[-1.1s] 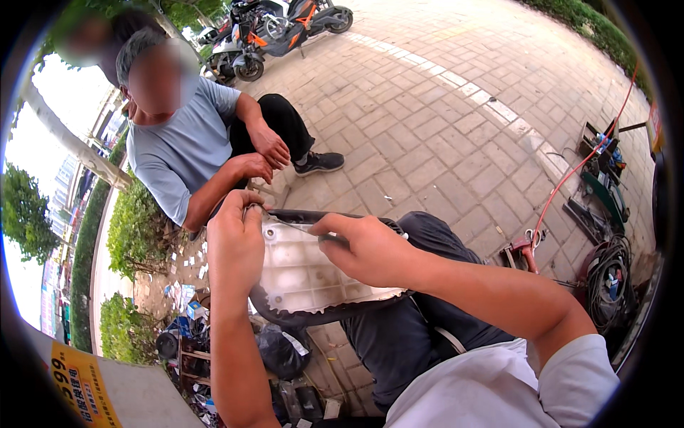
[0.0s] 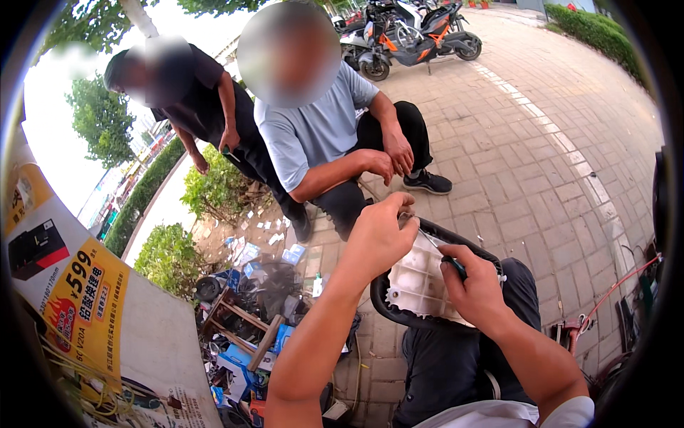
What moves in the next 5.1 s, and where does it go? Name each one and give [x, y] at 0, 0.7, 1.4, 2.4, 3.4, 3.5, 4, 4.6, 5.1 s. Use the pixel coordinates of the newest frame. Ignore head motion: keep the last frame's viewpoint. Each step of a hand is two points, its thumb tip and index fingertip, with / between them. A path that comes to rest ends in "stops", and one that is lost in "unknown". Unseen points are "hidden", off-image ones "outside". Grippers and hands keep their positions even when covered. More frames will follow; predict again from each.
screwdriver with dark green handle: [447, 258] [445, 251] [446, 242] [431, 255] [425, 265] [426, 264] [450, 249] [432, 249] [443, 257]
left hand: [408, 216]/[407, 203] [397, 214]/[392, 212] [400, 213]/[396, 211] [392, 222]/[388, 220] [398, 235]/[396, 225] [399, 231]/[397, 223] [399, 225]/[394, 222] stops
right hand: [442, 266]/[440, 250] [449, 262]/[444, 250] [452, 250]/[441, 242] [437, 265]/[433, 255] [424, 281]/[426, 262] [424, 280]/[427, 262] [456, 261]/[449, 253] [444, 267]/[440, 252] [447, 265]/[442, 256]

